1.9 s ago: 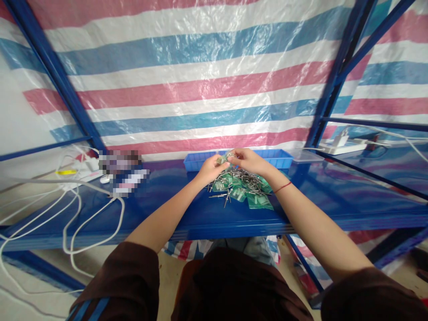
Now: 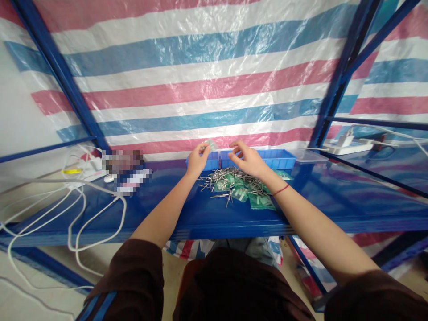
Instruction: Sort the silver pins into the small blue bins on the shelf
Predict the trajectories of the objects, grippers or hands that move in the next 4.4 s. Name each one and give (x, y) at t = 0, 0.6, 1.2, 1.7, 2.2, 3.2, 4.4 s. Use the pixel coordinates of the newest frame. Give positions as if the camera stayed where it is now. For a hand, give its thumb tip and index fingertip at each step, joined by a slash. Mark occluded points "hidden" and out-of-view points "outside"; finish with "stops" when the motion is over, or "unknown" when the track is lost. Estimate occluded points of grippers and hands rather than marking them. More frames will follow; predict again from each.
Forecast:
small green plastic bag: (241, 194) (241, 194) (239, 183) (237, 174) (235, 163) (226, 153) (220, 155)
silver pin: hidden hidden hidden (238, 207) (238, 207) hidden (235, 179)
left hand: (210, 148)/(210, 146) (218, 157)/(218, 159) (228, 161)/(230, 167) (236, 170)/(236, 170) (232, 163)/(232, 165) (222, 154)/(222, 161) (217, 157)/(218, 159)
right hand: (230, 156)/(229, 148) (238, 173)/(236, 176) (236, 186)/(236, 188) (238, 164)/(241, 170) (233, 166)/(235, 165) (237, 281)/(235, 282) (235, 183)/(238, 181)

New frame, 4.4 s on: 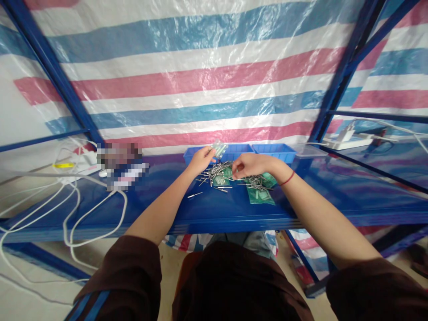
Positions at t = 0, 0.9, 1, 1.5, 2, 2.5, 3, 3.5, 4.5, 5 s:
small green plastic bag: (219, 149) (218, 147) (211, 143) hidden hidden hidden hidden hidden hidden hidden
small green plastic bag: (260, 196) (260, 196) (260, 196) (260, 196) (253, 193) (253, 191) (248, 160) (232, 146) (229, 157) (197, 144)
left hand: (215, 151)/(217, 153) (215, 141)/(216, 144) (209, 140)/(205, 139) (206, 193)/(203, 186) (220, 184)/(222, 187) (240, 200)/(246, 185) (241, 172)/(239, 159) (224, 143)/(227, 150) (223, 156)/(228, 150) (196, 143)/(195, 142)
right hand: (234, 178)/(237, 175) (228, 154)/(222, 151) (234, 146)/(228, 145) (250, 189)/(247, 181) (240, 177)/(237, 182) (254, 198)/(253, 188) (249, 157)/(256, 163) (235, 153)/(239, 154) (233, 154)/(235, 152) (254, 151)/(250, 150)

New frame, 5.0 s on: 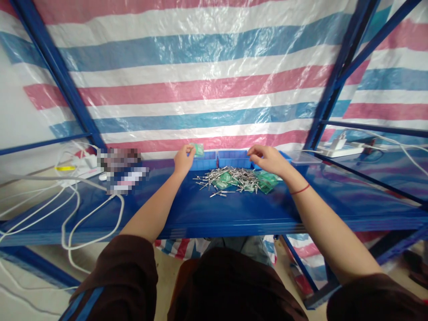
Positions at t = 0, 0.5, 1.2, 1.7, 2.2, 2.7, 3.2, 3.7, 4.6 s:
small green plastic bag: hidden hidden (258, 154) (236, 162) (236, 168) (229, 157) hidden hidden hidden
left hand: (196, 149)/(195, 148) (207, 156)/(205, 155) (219, 163)/(220, 162) (230, 165)/(229, 158) (228, 164)/(235, 162) (225, 159)/(226, 155) (213, 160)/(213, 158) (234, 167)/(233, 159) (228, 165)/(234, 161)

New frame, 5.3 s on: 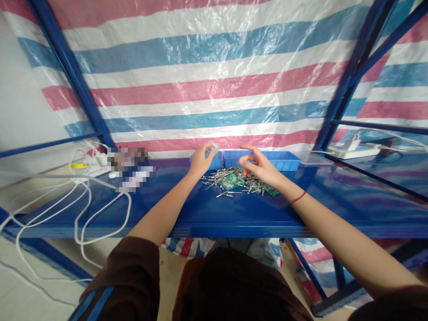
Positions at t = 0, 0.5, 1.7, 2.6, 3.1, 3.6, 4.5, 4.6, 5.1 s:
small green plastic bag: (230, 180) (230, 180) (236, 167) (234, 159) (236, 161) (216, 141) hidden hidden hidden
small green plastic bag: hidden hidden hidden hidden hidden (226, 181) (226, 181) (226, 180) (229, 171)
left hand: (215, 151)/(214, 148) (218, 161)/(213, 156) (236, 167)/(234, 164) (234, 160)/(236, 160) (230, 159)/(237, 149) (214, 145)/(213, 141) (224, 163)/(223, 161) (228, 166)/(228, 166) (235, 170)/(234, 169)
right hand: (240, 161)/(239, 148) (237, 185)/(234, 178) (238, 162)/(238, 168) (246, 154)/(241, 155) (242, 158)/(244, 155) (242, 159)/(245, 153) (233, 187)/(232, 182) (232, 185)/(233, 183) (236, 165)/(235, 168)

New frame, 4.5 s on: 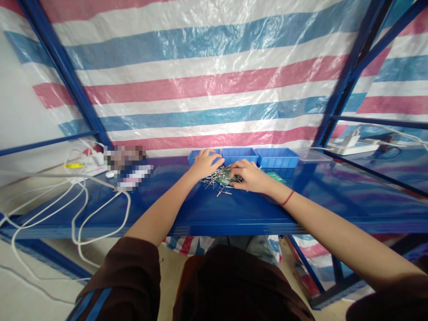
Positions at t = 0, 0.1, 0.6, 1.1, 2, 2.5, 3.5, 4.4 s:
small green plastic bag: (225, 178) (225, 177) (228, 169) (233, 161) (232, 162) (208, 153) hidden hidden
small green plastic bag: hidden hidden hidden hidden hidden (229, 177) (231, 174) (233, 158)
left hand: (222, 161)/(222, 159) (227, 164)/(227, 164) (234, 168)/(233, 167) (230, 155)/(231, 162) (230, 163)/(234, 160) (200, 149)/(203, 148) (231, 171)/(231, 173) (230, 152)/(231, 156)
right hand: (232, 185)/(231, 180) (231, 183)/(232, 181) (235, 163)/(234, 166) (238, 156)/(239, 160) (238, 158)/(238, 157) (216, 148)/(215, 145) (239, 166)/(235, 168) (238, 160)/(238, 162)

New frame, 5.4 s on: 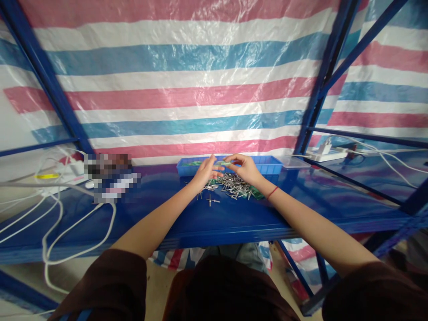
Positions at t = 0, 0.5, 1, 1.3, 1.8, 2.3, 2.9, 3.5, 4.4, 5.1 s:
small green plastic bag: (221, 164) (196, 160) hidden hidden hidden hidden hidden hidden hidden hidden
small green plastic bag: hidden (260, 191) (260, 191) (260, 191) (257, 195) (259, 177) (249, 174) (232, 170) (218, 160) (202, 148)
left hand: (216, 158)/(218, 160) (194, 156)/(194, 153) (210, 167)/(210, 164) (225, 175)/(226, 171) (229, 182)/(231, 178) (242, 199)/(245, 186) (249, 204)/(254, 207) (229, 170)/(226, 167) (219, 162)/(220, 161) (200, 152)/(202, 149)
right hand: (227, 164)/(226, 163) (250, 181)/(251, 181) (251, 193)/(251, 187) (250, 188)/(247, 183) (259, 188)/(258, 189) (261, 166)/(257, 167) (251, 163)/(246, 163) (235, 161)/(233, 160) (230, 158)/(225, 155) (229, 161)/(228, 154)

